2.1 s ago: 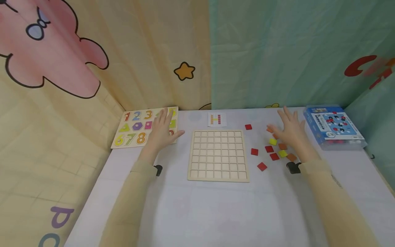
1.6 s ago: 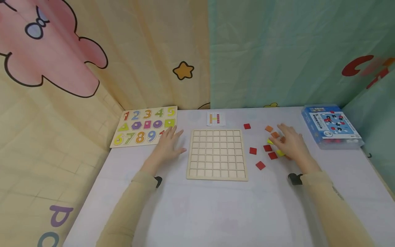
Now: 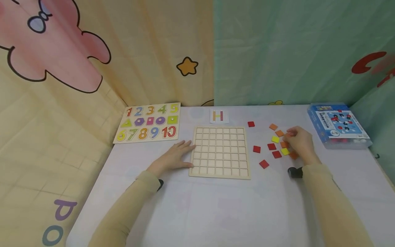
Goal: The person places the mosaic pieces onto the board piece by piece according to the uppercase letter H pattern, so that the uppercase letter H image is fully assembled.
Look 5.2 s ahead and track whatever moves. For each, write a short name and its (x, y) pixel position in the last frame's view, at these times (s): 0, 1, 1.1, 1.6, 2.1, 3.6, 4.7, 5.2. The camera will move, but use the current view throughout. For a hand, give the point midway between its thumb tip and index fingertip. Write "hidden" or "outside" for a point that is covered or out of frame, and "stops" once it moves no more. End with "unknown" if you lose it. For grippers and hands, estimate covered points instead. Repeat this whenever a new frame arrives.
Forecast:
orange square tile: (289, 136) (206, 135) stops
orange square tile: (285, 144) (285, 144) (285, 144) (285, 144) (285, 144) (285, 145) (216, 139) (206, 140)
right hand: (285, 135) (204, 135) (203, 135) (204, 135) (215, 130) (282, 146) (213, 138) (204, 141)

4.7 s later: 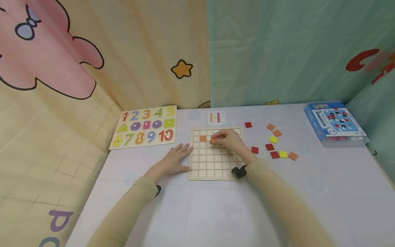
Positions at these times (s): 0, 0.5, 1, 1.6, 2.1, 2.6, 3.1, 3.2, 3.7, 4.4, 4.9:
orange square tile: (214, 141) (203, 143) stops
orange square tile: (293, 156) (293, 156) (293, 156) (293, 156) (293, 156) (292, 155) (292, 156) (292, 156) (294, 155) (230, 142) (203, 146)
right hand: (211, 140) (201, 143) (201, 145) (227, 141) (279, 145) (292, 151) (291, 154) (292, 155) (291, 156) (229, 144) (202, 147)

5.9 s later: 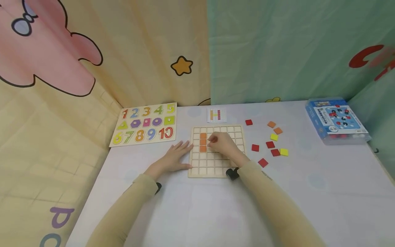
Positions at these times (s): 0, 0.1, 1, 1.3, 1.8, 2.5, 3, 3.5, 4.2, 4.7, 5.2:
orange square tile: (278, 130) (278, 130) (278, 131) (277, 130) (277, 131) (278, 133) (268, 130) (213, 149) (202, 156) stops
right hand: (208, 144) (219, 138) (280, 126) (278, 129) (278, 132) (279, 133) (268, 129) (213, 149) (201, 155) (203, 151) (260, 123)

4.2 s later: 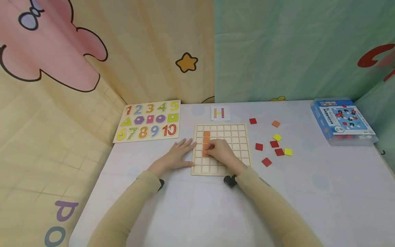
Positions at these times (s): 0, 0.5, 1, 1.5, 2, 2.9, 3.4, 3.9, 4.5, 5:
orange square tile: (276, 123) (276, 123) (276, 123) (276, 123) (276, 123) (265, 128) (230, 145) (210, 155) (206, 160) (205, 161)
right hand: (204, 153) (207, 149) (264, 122) (278, 121) (277, 124) (264, 128) (229, 146) (210, 155) (204, 160) (205, 161)

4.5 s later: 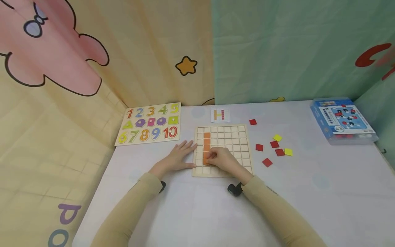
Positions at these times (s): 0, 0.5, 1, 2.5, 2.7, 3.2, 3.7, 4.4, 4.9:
yellow square tile: (288, 152) (288, 152) (288, 152) (289, 151) (289, 152) (290, 152) (261, 143) (216, 146) (214, 147)
right hand: (205, 161) (206, 163) (213, 158) (289, 151) (289, 152) (289, 155) (261, 143) (215, 145) (213, 147)

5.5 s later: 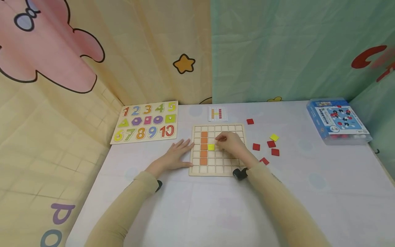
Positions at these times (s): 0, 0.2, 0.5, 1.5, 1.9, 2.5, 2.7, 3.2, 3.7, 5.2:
yellow square tile: (275, 137) (275, 137) (275, 137) (274, 136) (274, 137) (254, 135) (238, 140) (220, 146) stops
right hand: (215, 142) (226, 136) (257, 128) (273, 137) (275, 138) (254, 135) (238, 139) (219, 145) (217, 146) (272, 140)

